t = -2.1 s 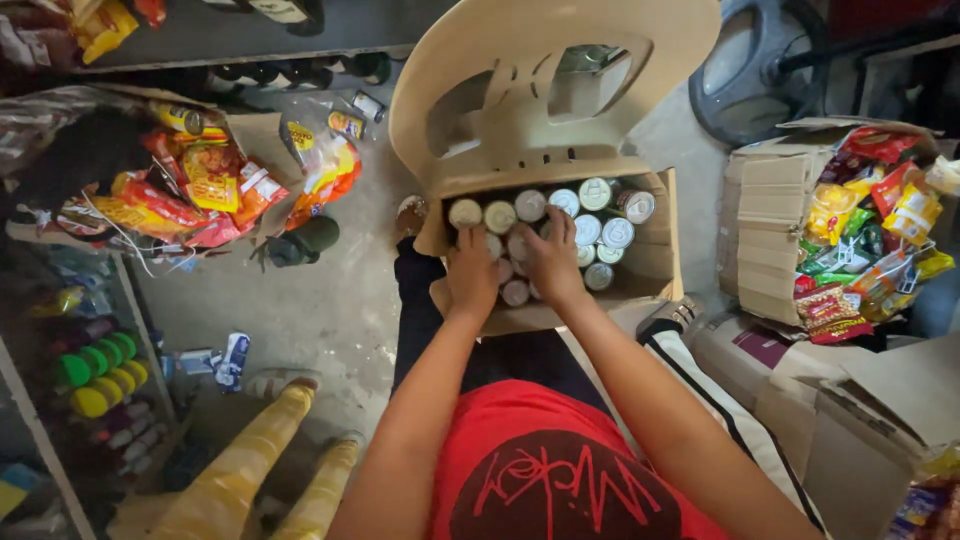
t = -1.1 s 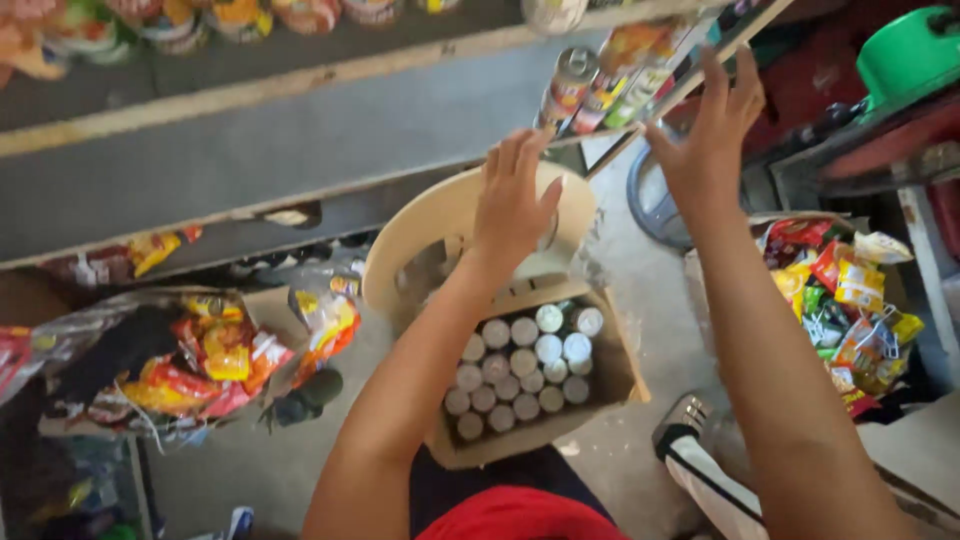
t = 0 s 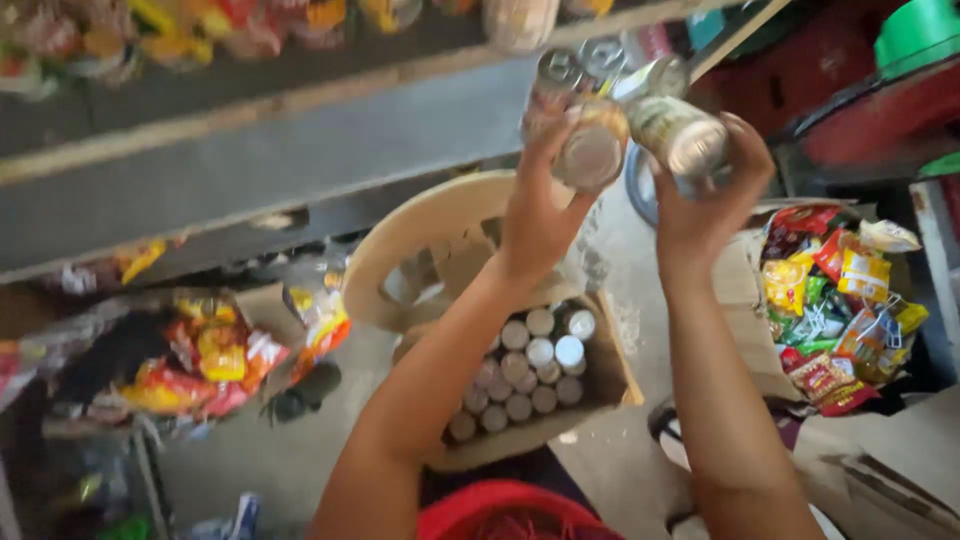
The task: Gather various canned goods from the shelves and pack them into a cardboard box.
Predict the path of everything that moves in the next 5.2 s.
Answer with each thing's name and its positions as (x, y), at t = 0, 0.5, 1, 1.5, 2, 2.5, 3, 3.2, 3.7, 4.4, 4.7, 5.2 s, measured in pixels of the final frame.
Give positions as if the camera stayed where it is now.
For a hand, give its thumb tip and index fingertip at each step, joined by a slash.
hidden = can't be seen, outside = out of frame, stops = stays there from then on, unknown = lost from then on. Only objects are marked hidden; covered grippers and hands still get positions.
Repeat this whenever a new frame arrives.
orange-labeled can: (591, 145) (408, 438) (417, 435) hidden hidden hidden hidden hidden hidden hidden hidden hidden
pale green and white can: (678, 135) (538, 396) (479, 415) hidden hidden hidden hidden hidden hidden hidden hidden hidden
orange carne norte can: hidden hidden hidden hidden (548, 100) (570, 101) (591, 102) (537, 260) (452, 446) (433, 391) (501, 437) (501, 437)
dark can with yellow stripe: hidden hidden hidden hidden (598, 82) (621, 104) (620, 83) (622, 104) (526, 327) (476, 400) hidden hidden
left hand: (595, 186)/(565, 124) (422, 448)/(399, 411) (421, 446)/(412, 418) (410, 406)/(388, 379) (415, 395)/(407, 363) (583, 160)/(589, 114) (591, 144)/(583, 94) (543, 285)/(512, 240) (449, 466)/(430, 430) (448, 443)/(451, 425) (467, 401)/(469, 378) (581, 149)/(595, 94)
right hand: (652, 165)/(724, 136) (537, 402)/(551, 366) (487, 432)/(477, 396) (460, 420)/(448, 395) (557, 302)/(559, 273) (636, 117)/(643, 81) (621, 89)/(631, 77) (610, 115)/(623, 89) (540, 325)/(558, 296) (487, 404)/(483, 385) (553, 319)/(548, 294) (608, 146)/(619, 66)

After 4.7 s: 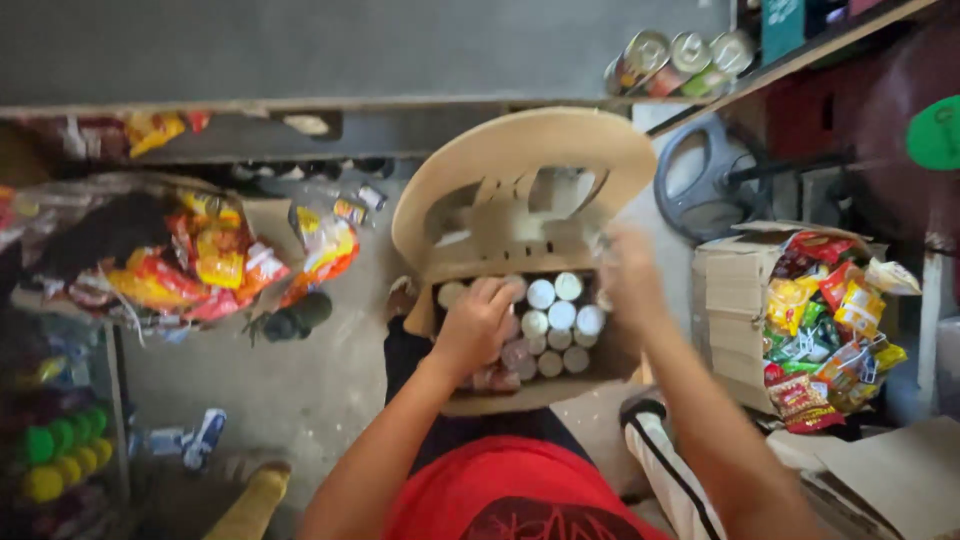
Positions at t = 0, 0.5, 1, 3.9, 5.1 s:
left hand: (511, 316)/(518, 294) (679, 90)/(713, 33) (647, 73)/(670, 45) (203, 324)/(206, 291) unknown
right hand: (604, 259)/(607, 232) (693, 102)/(729, 20) (663, 84)/(701, 20) unknown

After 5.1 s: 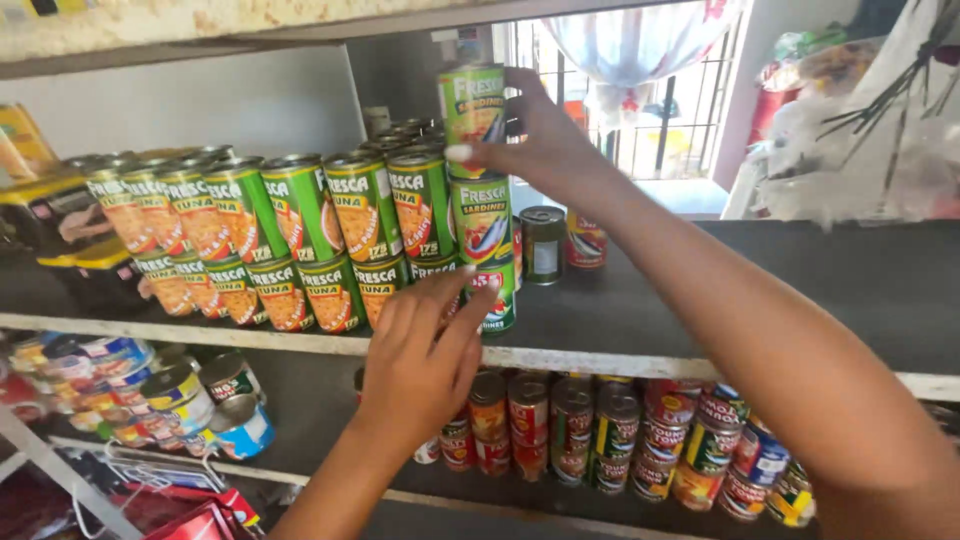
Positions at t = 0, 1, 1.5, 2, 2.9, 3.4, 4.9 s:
green Fresca sardines can: (474, 112) (520, 186) (520, 177) (500, 149) (471, 151) stops
dark green can: (542, 245) (542, 245) (545, 241) (515, 212) hidden hidden hidden
red 555 sardines can: (586, 240) (586, 240) (586, 240) (586, 240) (528, 218) (508, 206) (512, 228)
red-orange Pak can: (516, 252) (516, 252) (516, 252) (516, 252) (516, 252) hidden (510, 164)
left hand: (469, 330)/(484, 285) (456, 326)/(463, 277) (436, 350)/(442, 302) (373, 384)/(371, 338) (422, 376)/(420, 333) (429, 368)/(433, 324) (457, 372)/(461, 325)
right hand: (467, 154)/(490, 81) (511, 211)/(525, 138) (528, 232)/(523, 191) (511, 209)/(505, 191) (547, 241)/(535, 220) (487, 255)/(469, 219) (513, 207)/(521, 199)

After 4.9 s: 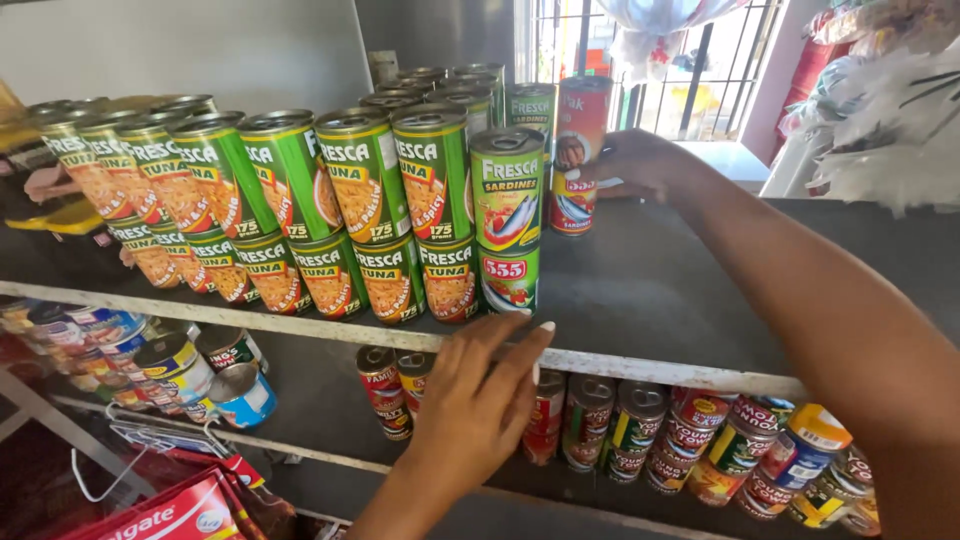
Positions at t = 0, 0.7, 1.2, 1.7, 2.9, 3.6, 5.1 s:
green Fresca sardines can: (509, 191) (500, 196) (535, 155) (524, 150) hidden hidden hidden
green 555 sardines can: (510, 279) (503, 287) (529, 237) (523, 221) hidden hidden hidden
left hand: (528, 375)/(540, 327) (515, 338)/(481, 277) (539, 285)/(509, 232) (564, 285)/(524, 253) (647, 288)/(667, 259) outside outside
right hand: (574, 175)/(580, 166) (524, 295)/(498, 262) (540, 234)/(527, 220) (529, 227)/(537, 182) outside outside outside

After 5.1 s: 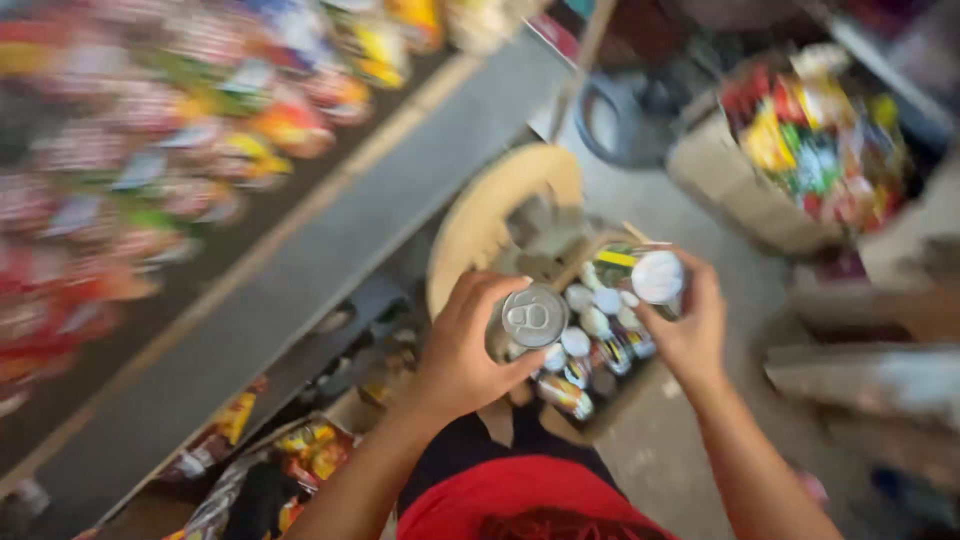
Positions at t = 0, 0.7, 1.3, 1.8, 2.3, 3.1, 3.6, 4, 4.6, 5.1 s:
orange carne norte can: (566, 396) (566, 396) (566, 396) (566, 396) (566, 396) (566, 396) (566, 396) (566, 396) (566, 396) (586, 425)
white and green Young's Town can: (528, 322) (111, 318) hidden hidden hidden outside outside hidden hidden hidden

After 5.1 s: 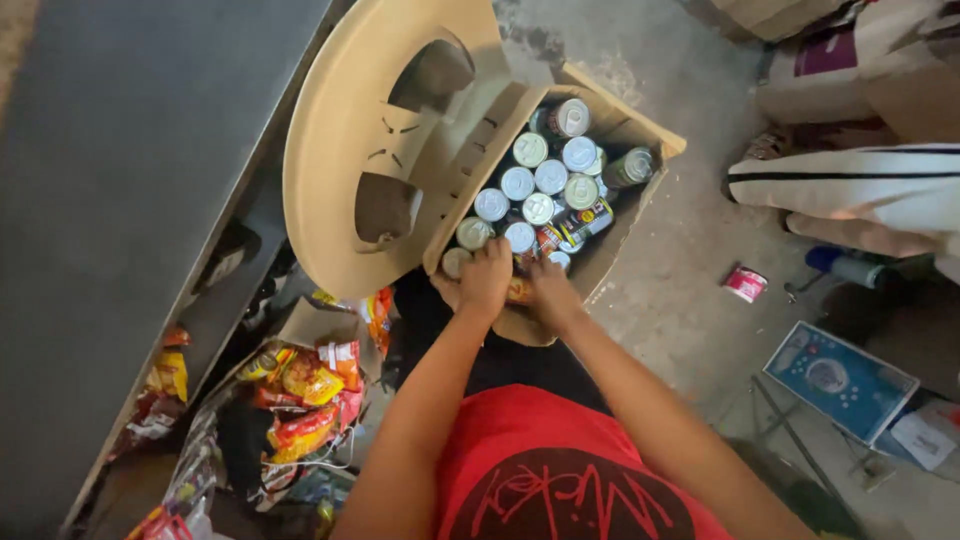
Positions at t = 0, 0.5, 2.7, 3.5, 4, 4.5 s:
orange carne norte can: (519, 289) (519, 265) hidden hidden hidden hidden
left hand: (498, 258)/(498, 248) (501, 261)/(485, 223) unknown
right hand: (533, 296)/(532, 268) (521, 277)/(522, 257) unknown

